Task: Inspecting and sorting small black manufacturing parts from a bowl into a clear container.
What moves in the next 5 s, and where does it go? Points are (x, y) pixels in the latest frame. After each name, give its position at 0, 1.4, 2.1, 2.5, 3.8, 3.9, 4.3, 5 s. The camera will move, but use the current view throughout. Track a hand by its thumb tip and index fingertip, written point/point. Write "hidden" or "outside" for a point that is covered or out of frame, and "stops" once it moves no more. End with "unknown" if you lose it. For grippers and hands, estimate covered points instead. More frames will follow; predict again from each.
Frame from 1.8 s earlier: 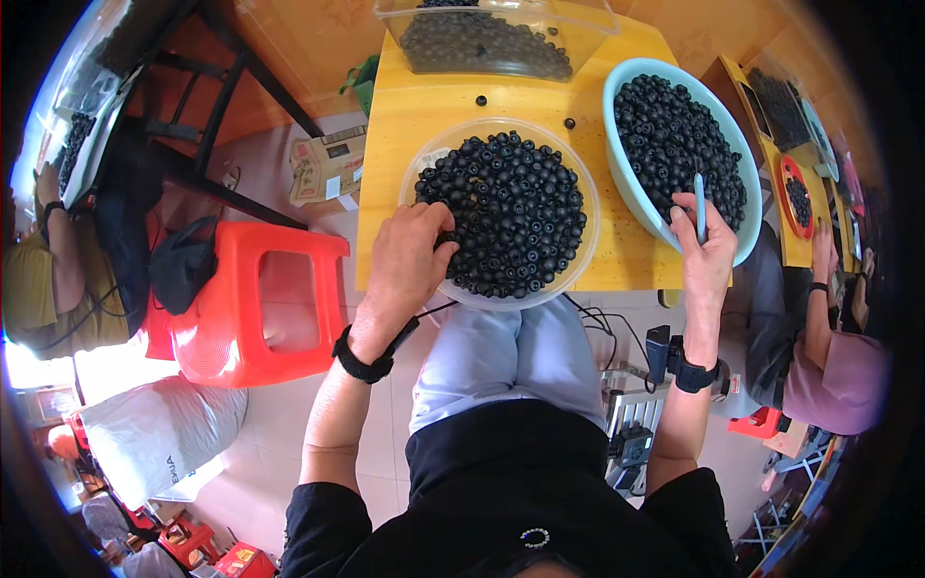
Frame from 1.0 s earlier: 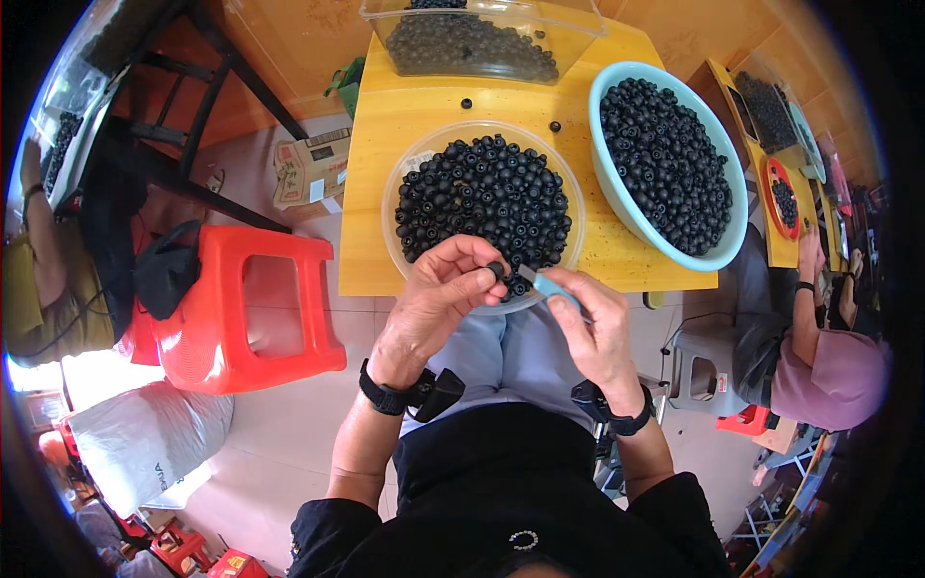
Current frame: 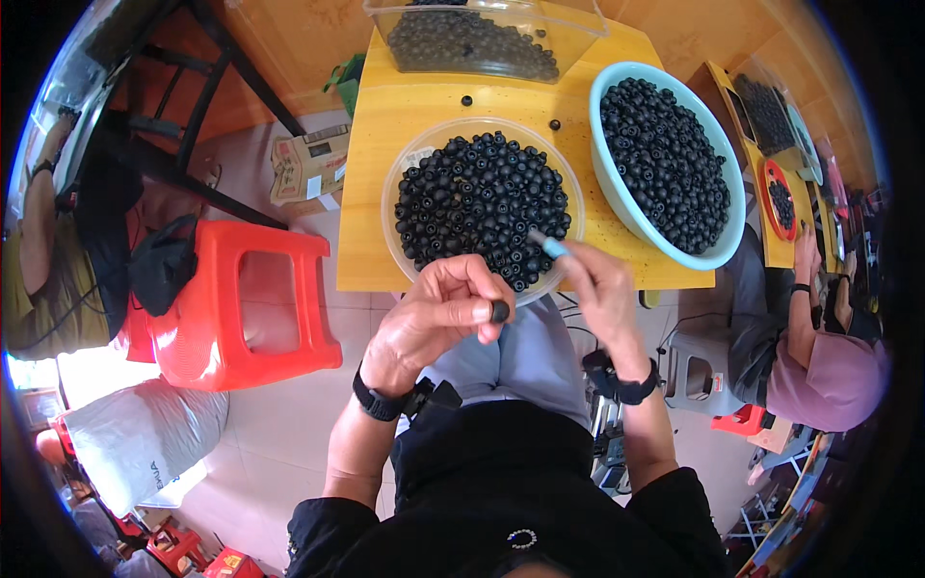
blue-handled craft knife: (558, 251) (670, 174) (695, 192) (698, 197) (535, 288) (535, 288) (548, 254) (543, 275)
small black bead: hidden hidden hidden (430, 215) (495, 270) (495, 270) (493, 306) (510, 285)
left hand: (486, 299)/(488, 288) (452, 256)/(452, 236) (452, 247)/(453, 231) (419, 211)/(429, 203) (482, 267)/(488, 251) (484, 268)/(487, 254) (480, 300)/(482, 291) (497, 282)/(493, 266)
right hand: (558, 271)/(557, 261) (630, 187)/(633, 169) (664, 194)/(663, 177) (662, 196)/(660, 183) (524, 297)/(526, 278) (523, 296)/(526, 278) (544, 267)/(547, 254) (513, 298)/(514, 272)

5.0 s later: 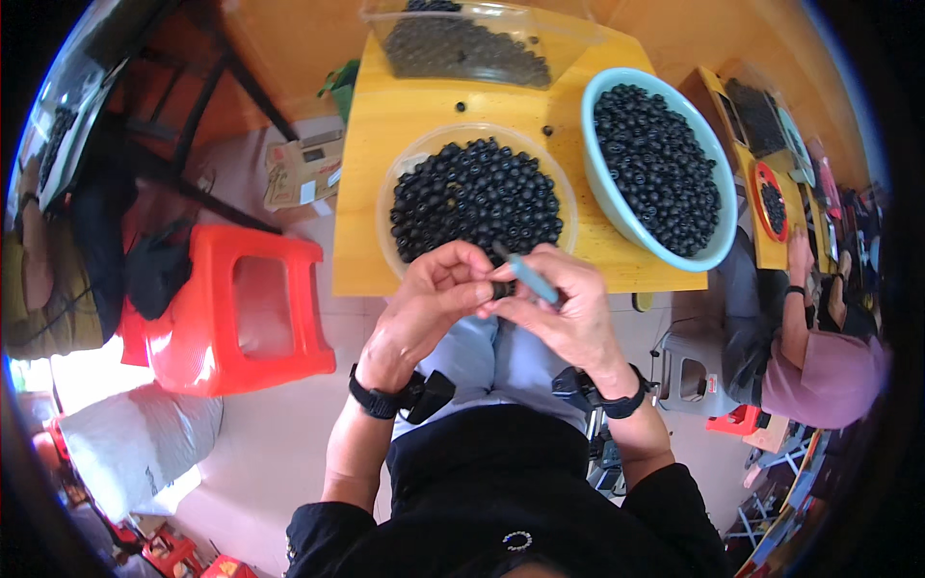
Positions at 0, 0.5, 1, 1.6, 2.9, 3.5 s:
blue-handled craft knife: (532, 279) (556, 266) (675, 178) (701, 208) (693, 219) (631, 267)
left hand: (487, 287)/(483, 271) (505, 288)/(505, 267) outside/(593, 538) outside (485, 249)/(468, 239) (502, 280)/(506, 259)
right hand: (503, 302)/(504, 276) (531, 294)/(532, 275) (655, 190)/(657, 171) (666, 206)/(665, 190) (660, 212)/(657, 199) (627, 280)/(611, 258)

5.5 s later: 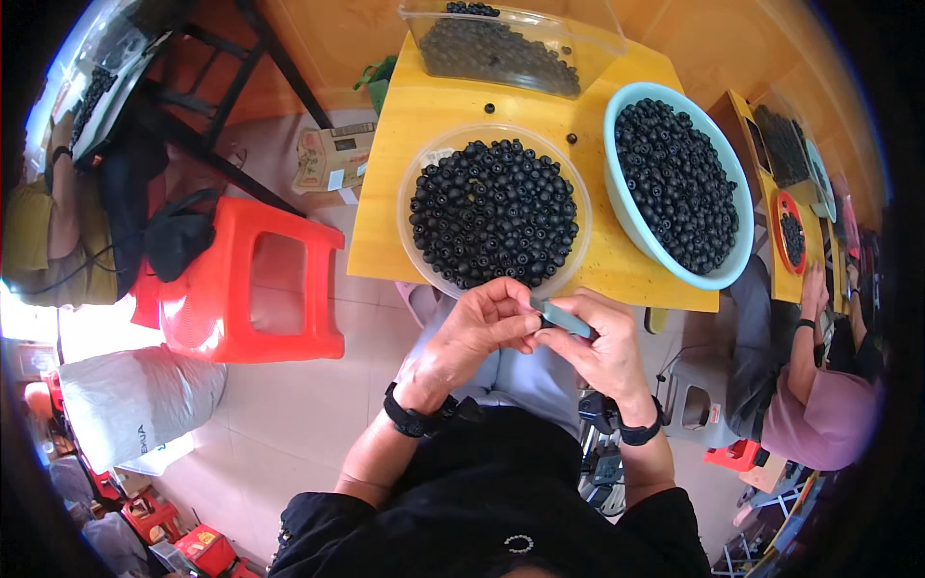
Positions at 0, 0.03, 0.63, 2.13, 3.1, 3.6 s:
blue-handled craft knife: (565, 319) (570, 318) (687, 230) (541, 309) hidden hidden
small black bead: hidden hidden hidden (510, 289) (491, 325) (530, 332)
left hand: (535, 319)/(531, 304) (537, 320)/(535, 304) (467, 226)/(468, 209) (493, 283)/(505, 273) (484, 321)/(496, 311) (505, 326)/(515, 317)
right hand: (546, 334)/(549, 310) (550, 333)/(553, 310) (674, 231)/(687, 207) (541, 321)/(542, 298) outside/(398, 562) outside

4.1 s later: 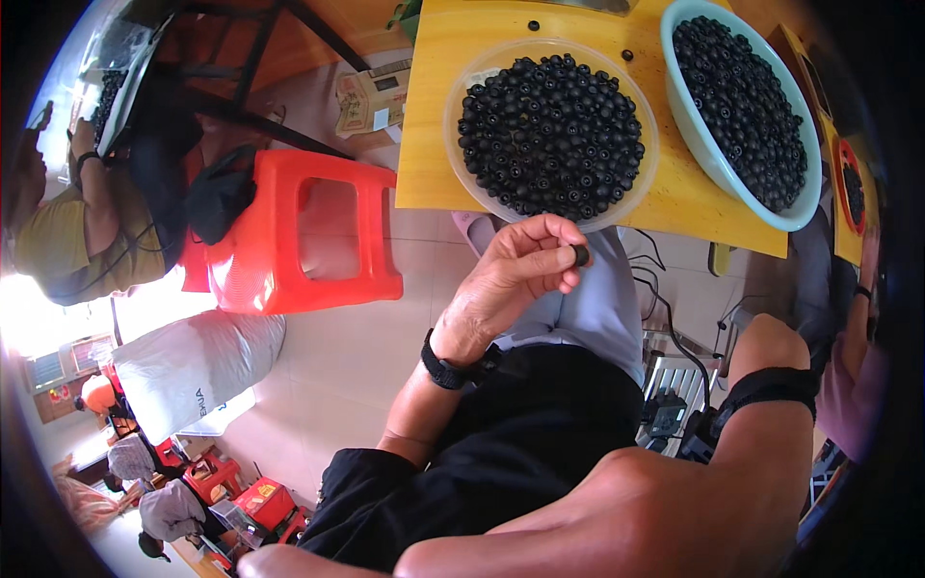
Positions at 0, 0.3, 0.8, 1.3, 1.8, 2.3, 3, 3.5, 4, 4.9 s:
blue-handled craft knife: hidden (489, 283) (585, 217) (783, 114) (767, 175) (767, 175) (636, 215) (597, 217) (592, 217) (609, 213)
small black bead: (580, 256) (571, 249) (554, 237) hidden hidden hidden hidden hidden hidden hidden
small black bead: hidden hidden hidden hidden hidden (508, 128) (478, 184) (551, 187) (555, 197) (568, 211)
left hand: (604, 257)/(612, 246) (528, 235)/(540, 215) (540, 230)/(545, 206) (482, 175)/(493, 177) (506, 125)/(509, 103) (507, 141)/(507, 120) (473, 186)/(479, 159) (539, 187)/(547, 166) (540, 191)/(543, 183) (555, 211)/(555, 197)
right hand: outside (519, 325)/(474, 249) (559, 252)/(556, 218) (748, 123)/(762, 90) (741, 168)/(746, 150) (737, 168)/(737, 159) (645, 223)/(630, 215) (598, 226)/(597, 206) (596, 230)/(593, 205) (587, 232)/(591, 199)

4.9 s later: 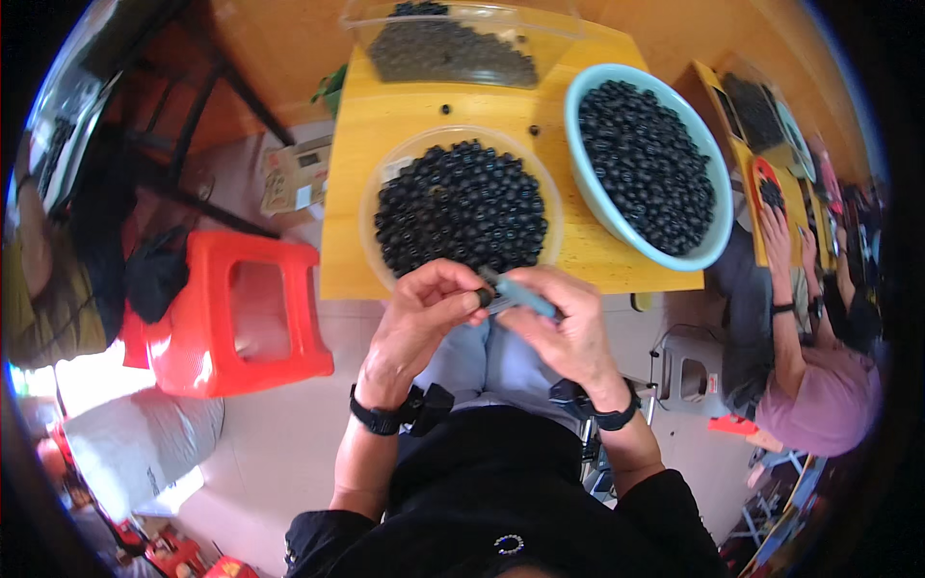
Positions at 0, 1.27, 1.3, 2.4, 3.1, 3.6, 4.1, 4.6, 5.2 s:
blue-handled craft knife: (522, 295) (512, 302) (488, 309) (412, 332) (386, 338) (376, 334) (466, 334) (570, 304) (557, 292)
left hand: (471, 299)/(469, 285) (507, 313)/(525, 286) (507, 311)/(526, 286) (410, 291)/(465, 293) (380, 294)/(440, 291) (374, 293)/(428, 286) (498, 322)/(509, 270) (466, 269)/(473, 234) (460, 240)/(456, 224)
right hand: (503, 315)/(504, 285) (550, 325)/(544, 281) (529, 336)/(521, 289) (544, 386)/(555, 366) (422, 418)/(411, 402) (424, 424)/(414, 416) (498, 369)/(516, 339) (560, 323)/(559, 301) (559, 317)/(551, 296)

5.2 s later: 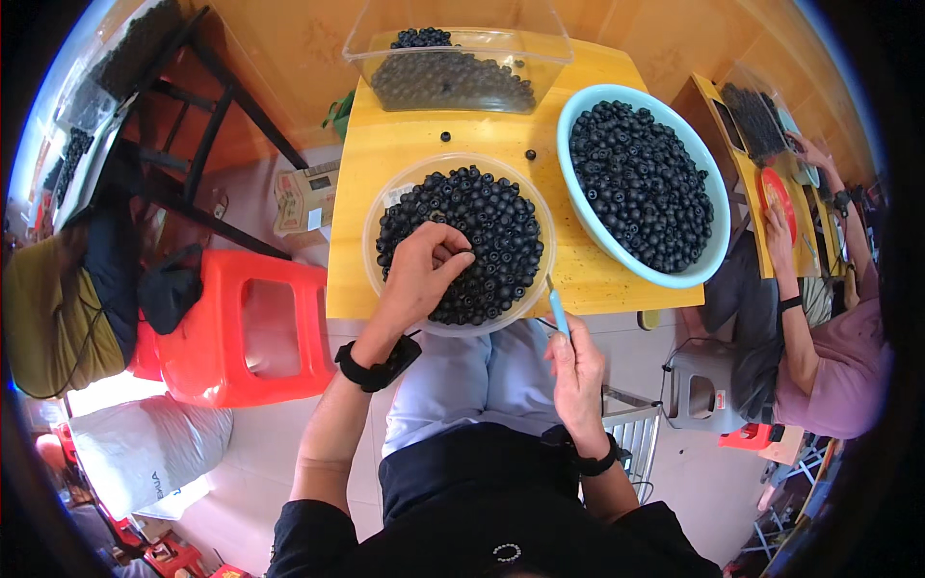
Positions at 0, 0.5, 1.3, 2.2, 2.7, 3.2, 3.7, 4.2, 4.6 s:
blue-handled craft knife: (558, 312) (568, 271) (524, 297) (551, 266) (512, 287) (533, 299) (674, 243) (605, 284) (591, 291)
small black bead: hidden (482, 271) (492, 277) (482, 298) (493, 299) (511, 313) hidden hidden hidden
left hand: (465, 261)/(462, 246) (464, 267)/(481, 251) (474, 275)/(483, 264) (468, 294)/(478, 282) (483, 295)/(479, 282) (499, 308)/(495, 295) (393, 254)/(392, 239) (415, 259)/(417, 242) (442, 273)/(423, 258)
right hand: (559, 336)/(553, 316) (568, 299)/(560, 274) (529, 311)/(527, 290) (558, 278)/(556, 263) (491, 311)/(493, 294) (510, 324)/(509, 303) (639, 250)/(645, 230) (578, 294)/(576, 284) (566, 302)/(562, 293)

